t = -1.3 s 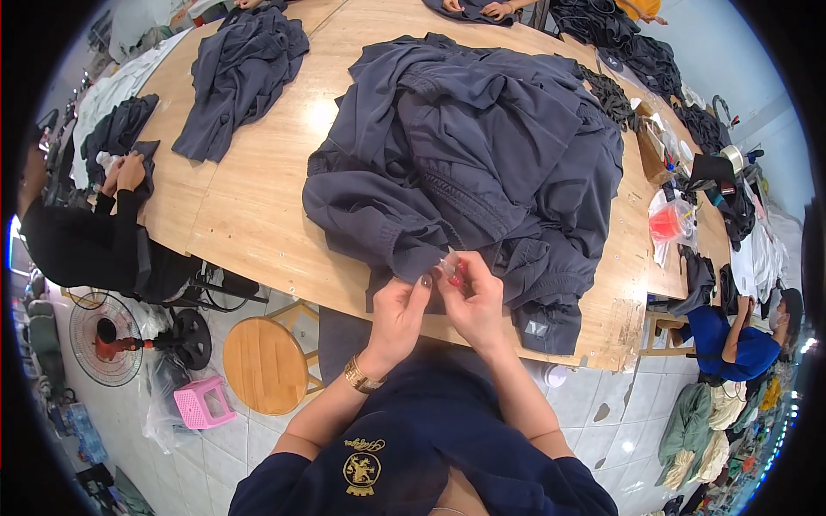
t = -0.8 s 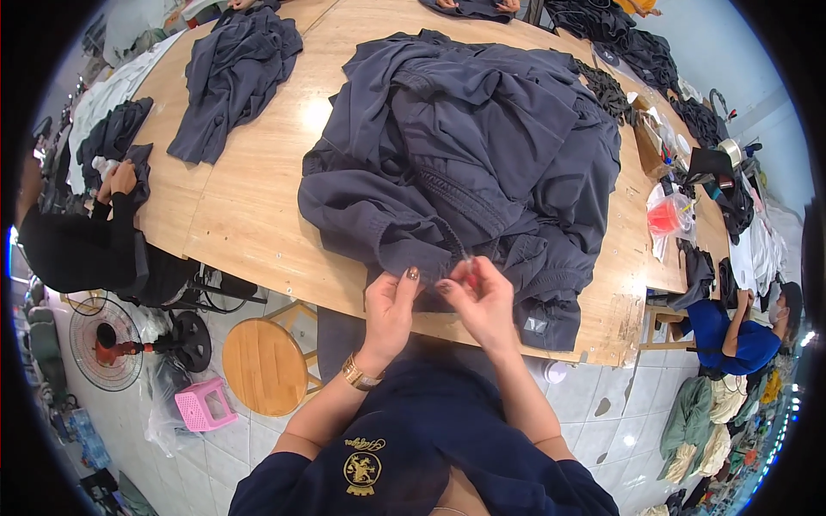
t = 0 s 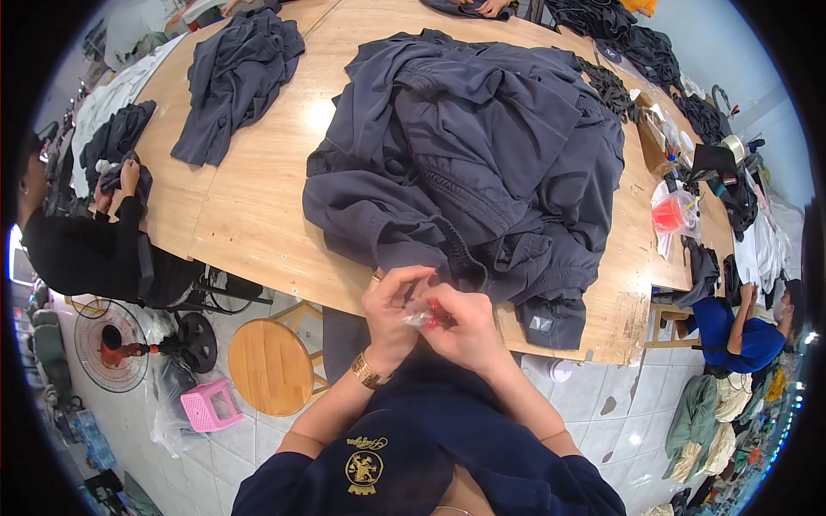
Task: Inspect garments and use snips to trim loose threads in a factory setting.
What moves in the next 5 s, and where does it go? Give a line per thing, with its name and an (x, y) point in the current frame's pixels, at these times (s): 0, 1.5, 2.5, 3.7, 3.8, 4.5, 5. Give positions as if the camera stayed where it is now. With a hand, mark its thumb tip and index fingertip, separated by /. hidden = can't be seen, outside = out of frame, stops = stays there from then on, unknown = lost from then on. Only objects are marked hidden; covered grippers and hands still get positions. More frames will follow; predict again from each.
red-handled thread snips: (427, 317) (428, 281) (430, 282) (446, 271) (450, 272) (434, 275) (434, 280)
left hand: (427, 285)/(422, 271) (403, 299)/(400, 291) (411, 304)/(409, 295) (410, 289)/(397, 255) (407, 287)/(395, 254) (400, 280)/(386, 248) (395, 277)/(382, 245)
right hand: (417, 313)/(427, 303) (422, 293)/(445, 289) (421, 293)/(445, 290) (430, 276)/(432, 271) (438, 275)/(438, 271) (430, 289)/(446, 279) (429, 292)/(446, 282)

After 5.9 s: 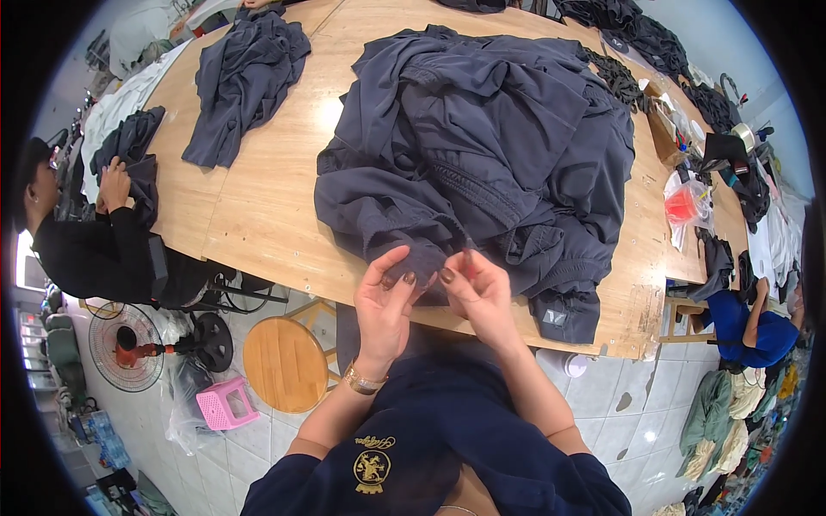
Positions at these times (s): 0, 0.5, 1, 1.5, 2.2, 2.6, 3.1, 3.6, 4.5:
red-handled thread snips: (466, 264) (447, 275) (475, 273) (433, 283) (457, 266) (468, 298) (435, 302) (449, 333) (437, 282)
left hand: (407, 276)/(404, 246) (409, 290)/(408, 251) (409, 272)/(409, 266) (389, 271)/(393, 266) (368, 277)/(388, 254) (397, 287)/(387, 245) (414, 300)/(404, 260) (420, 291)/(416, 281) (393, 290)/(393, 282)
right hand: (444, 273)/(447, 276) (424, 281)/(438, 287) (459, 277)/(464, 283) (425, 294)/(451, 294) (432, 276)/(448, 247) (441, 291)/(445, 276) (433, 300)/(439, 287) (435, 328)/(442, 315) (422, 295)/(447, 289)

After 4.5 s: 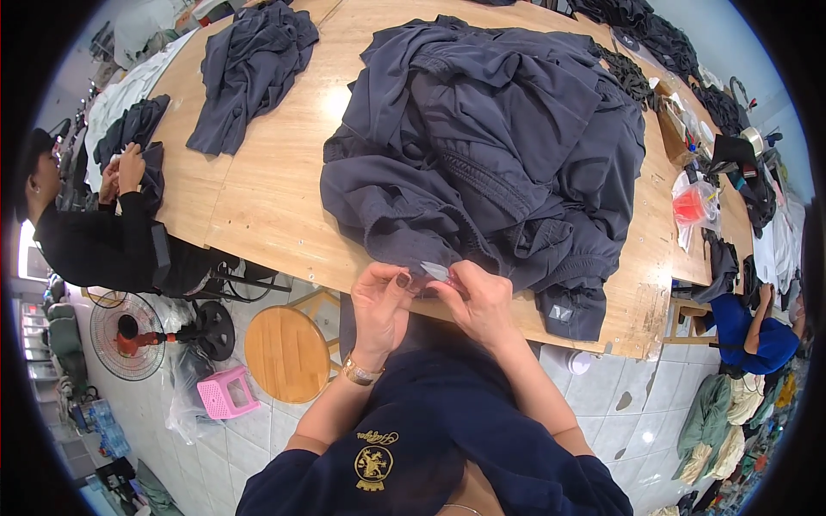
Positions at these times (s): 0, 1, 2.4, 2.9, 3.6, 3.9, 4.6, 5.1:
red-handled thread snips: (444, 273) (440, 275) (455, 277) (437, 273) (458, 264) (451, 268) stops
left hand: (399, 281)/(399, 273) (404, 293)/(402, 286) (399, 277)/(399, 271) (399, 284)/(397, 275) (416, 274)/(386, 262) (407, 270)/(388, 255) (407, 271)/(400, 252) (406, 270)/(400, 251)
right hand: (428, 287)/(453, 281) (426, 287)/(452, 282) (447, 290)/(469, 287) (428, 288)/(458, 284) (443, 277)/(455, 266) (440, 284)/(461, 267) stops

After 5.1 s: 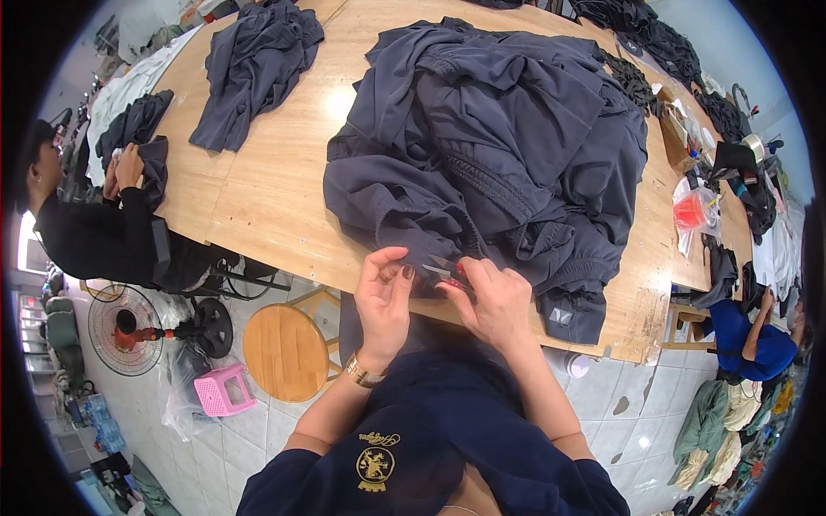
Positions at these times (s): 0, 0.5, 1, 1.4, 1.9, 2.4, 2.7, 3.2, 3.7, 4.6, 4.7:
red-handled thread snips: (450, 272) (447, 275) (451, 272) (449, 272) (452, 272) (450, 271) (448, 271) (454, 274) (453, 272) (466, 262) (461, 267)

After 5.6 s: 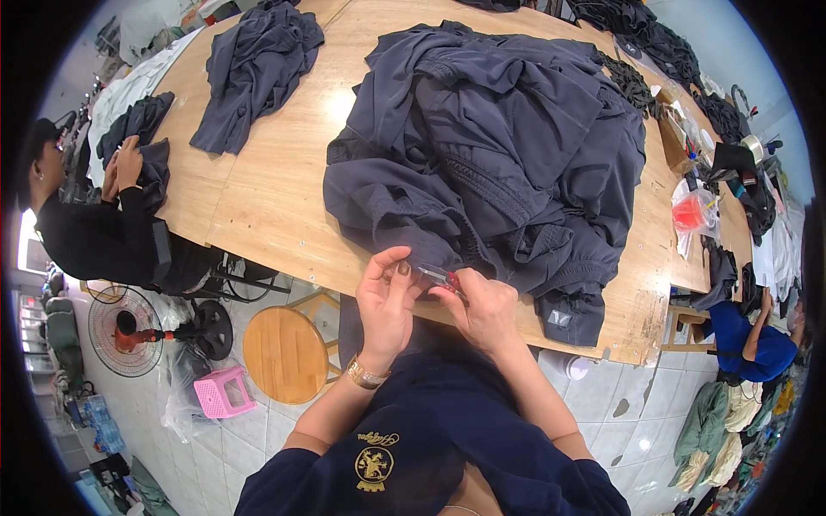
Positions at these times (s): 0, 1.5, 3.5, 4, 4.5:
red-handled thread snips: (445, 279) (462, 266) (489, 224) (494, 239) (485, 246)
left hand: (401, 267)/(404, 250) (365, 241)/(349, 218) (420, 213)/(423, 226) (445, 255)/(433, 252) (457, 268)/(448, 267)
right hand: (432, 292)/(458, 288) (426, 272)/(454, 256) (457, 238)/(478, 232) (472, 252)/(483, 244) (473, 257)/(489, 250)

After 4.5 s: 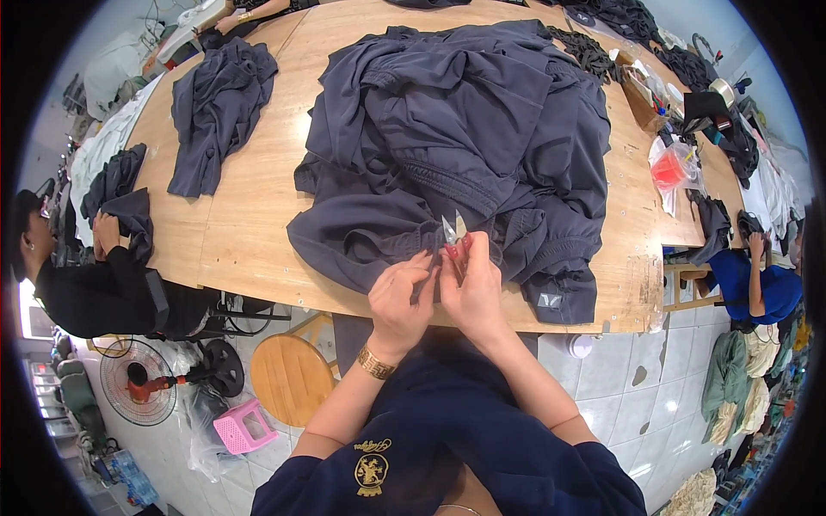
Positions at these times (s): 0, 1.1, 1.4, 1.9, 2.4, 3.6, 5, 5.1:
red-handled thread snips: (456, 243) (480, 272) (461, 267) (443, 271) (442, 272) (474, 241) (446, 274) (445, 274)
left hand: (431, 270)/(420, 270) (403, 245)/(390, 250) (396, 242)/(385, 247) (399, 248)/(387, 252) (401, 250)/(387, 253) (419, 263)/(403, 264) (399, 242)/(388, 248) (401, 242)/(389, 248)
right hand: (445, 256)/(460, 246) (450, 311)/(475, 291) (449, 281)/(474, 277) (437, 285)/(465, 277) (437, 287)/(465, 277) (442, 271)/(459, 260) (439, 288)/(464, 282) (437, 287)/(463, 281)

